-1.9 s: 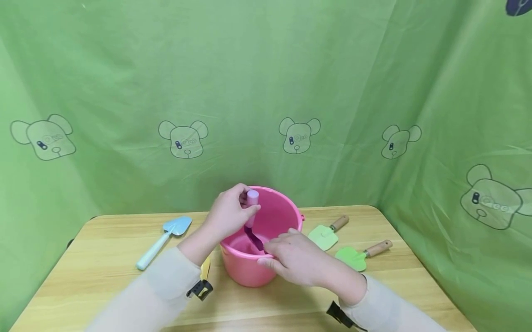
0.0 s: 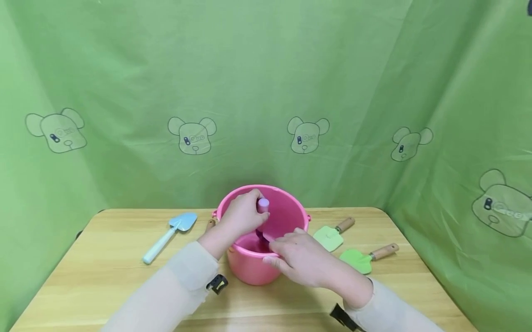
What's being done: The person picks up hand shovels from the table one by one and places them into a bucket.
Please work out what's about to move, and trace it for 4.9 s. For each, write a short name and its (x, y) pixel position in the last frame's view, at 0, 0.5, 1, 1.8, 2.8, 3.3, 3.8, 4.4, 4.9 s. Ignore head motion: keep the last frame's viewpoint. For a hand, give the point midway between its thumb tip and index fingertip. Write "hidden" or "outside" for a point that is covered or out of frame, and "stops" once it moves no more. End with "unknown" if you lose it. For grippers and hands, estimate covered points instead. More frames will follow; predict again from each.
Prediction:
purple hand shovel with lilac handle: (258, 231) (256, 234) (254, 236) (256, 241) (257, 242) (258, 242) stops
left hand: (278, 209) (271, 216) (269, 222) (264, 231) (266, 233) (270, 236) stops

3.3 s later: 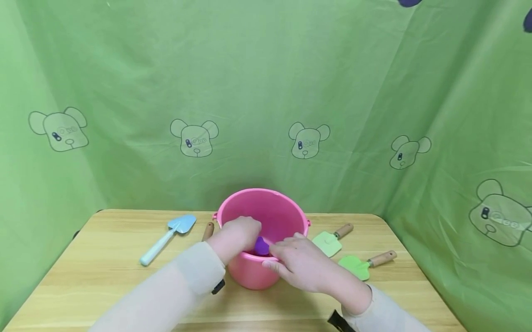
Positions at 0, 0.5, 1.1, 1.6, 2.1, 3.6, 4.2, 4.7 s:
left hand: (270, 240) (271, 243) (271, 244) (270, 241) (275, 231) (266, 211) (244, 203) (226, 203)

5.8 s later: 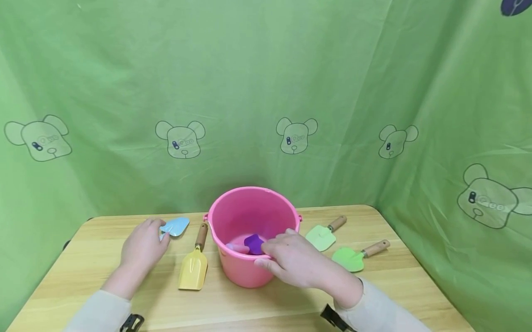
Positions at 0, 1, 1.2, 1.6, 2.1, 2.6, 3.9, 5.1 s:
left hand: (180, 227) (167, 247) (167, 250) (165, 252) (163, 254) (165, 256) (158, 254) (155, 246)

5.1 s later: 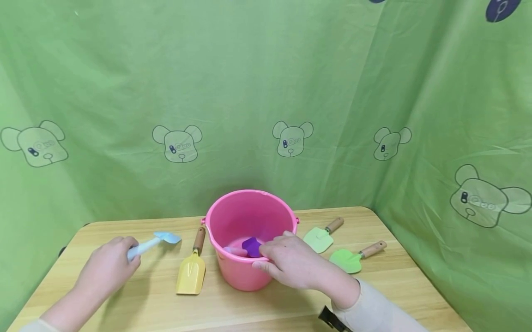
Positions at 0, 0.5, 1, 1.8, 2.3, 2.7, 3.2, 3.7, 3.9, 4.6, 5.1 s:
light blue hand shovel: (154, 242) (151, 240) (151, 239) (151, 237) (155, 234) (157, 234) (158, 233) (159, 232) (158, 231) (157, 221) (159, 208)
left hand: (152, 250) (151, 243) (153, 236) (159, 227) (165, 224) (168, 225) (170, 225) (169, 224) (168, 223) (168, 214) (170, 200)

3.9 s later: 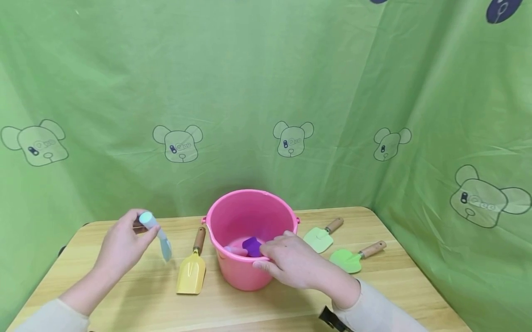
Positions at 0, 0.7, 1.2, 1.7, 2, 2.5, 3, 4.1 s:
light blue hand shovel: (159, 231) (157, 221) (160, 208) (162, 198) (162, 195) (163, 187) (171, 180) (201, 188)
left hand: (168, 222) (169, 213) (171, 199) (172, 188) (173, 184) (172, 177) (177, 167) (205, 175)

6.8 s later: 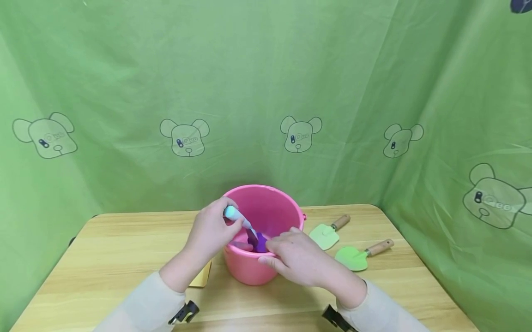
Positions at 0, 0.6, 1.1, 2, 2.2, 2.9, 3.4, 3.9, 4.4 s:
light blue hand shovel: (244, 222) (249, 227) (250, 229) (255, 232) (255, 232) (257, 234) (260, 236) stops
left hand: (252, 215) (255, 222) (263, 230) (269, 231) (269, 231) (267, 236) (269, 240) stops

